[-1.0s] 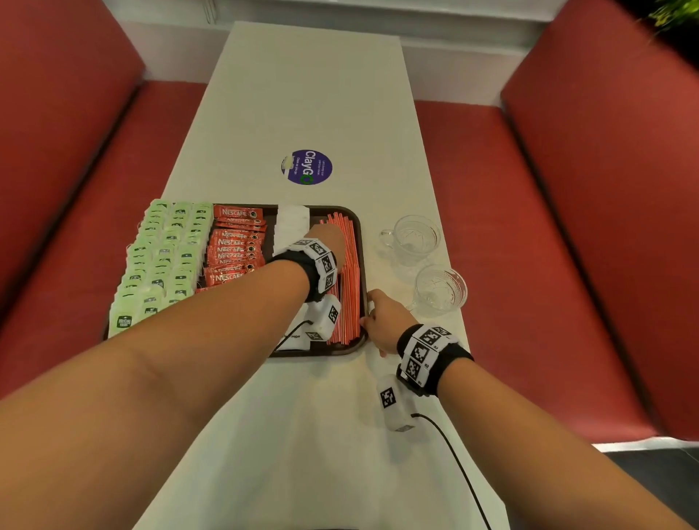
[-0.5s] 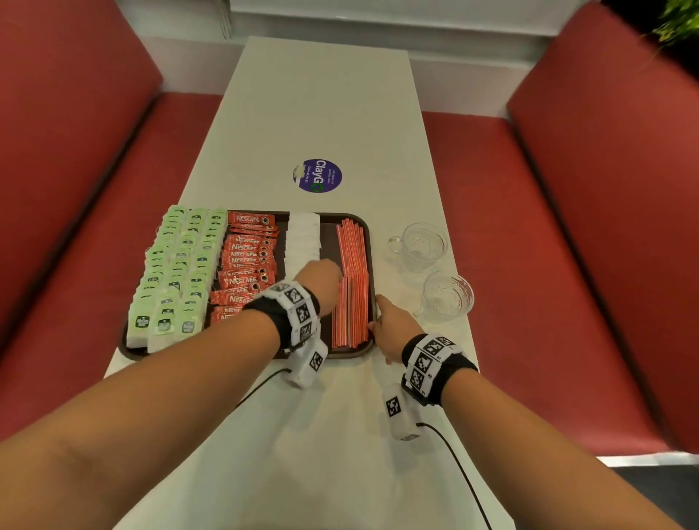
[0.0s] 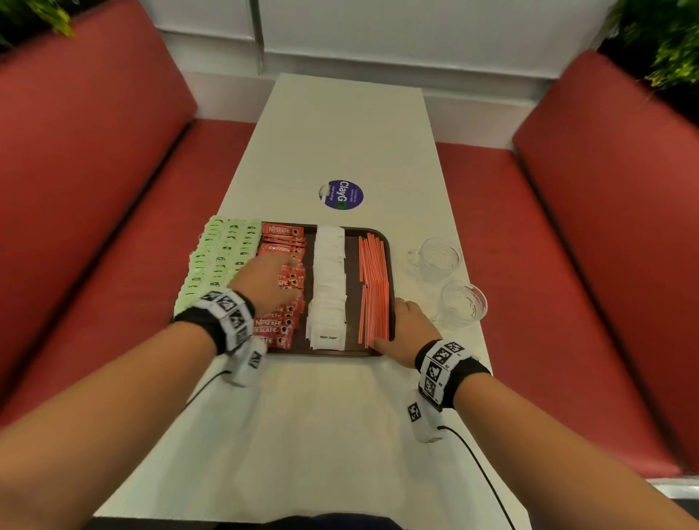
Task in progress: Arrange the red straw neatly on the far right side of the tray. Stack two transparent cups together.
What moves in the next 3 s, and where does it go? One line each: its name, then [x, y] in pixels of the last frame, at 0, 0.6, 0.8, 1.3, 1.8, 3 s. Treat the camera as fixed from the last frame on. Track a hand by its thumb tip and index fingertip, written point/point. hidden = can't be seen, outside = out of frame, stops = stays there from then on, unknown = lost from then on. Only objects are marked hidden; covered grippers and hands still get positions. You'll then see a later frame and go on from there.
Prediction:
brown tray of sachets: [291, 287] [292, 283] [296, 269] [299, 247] [293, 246] [293, 246]
transparent cup with handle: [438, 259] [438, 259] [438, 259] [438, 259] [438, 259] [414, 215]
transparent cup with handle: [461, 305] [461, 305] [461, 305] [461, 305] hidden [413, 254]
left hand: [300, 292]/[295, 260] [220, 346]/[191, 280] [229, 327]/[195, 264] [232, 302]/[199, 246] [363, 265]/[354, 211] [414, 233]/[407, 197]
right hand: [370, 343]/[392, 307] [362, 352]/[393, 298] [361, 328]/[392, 282] [358, 285]/[390, 257] [417, 294]/[430, 243] [407, 270]/[424, 233]

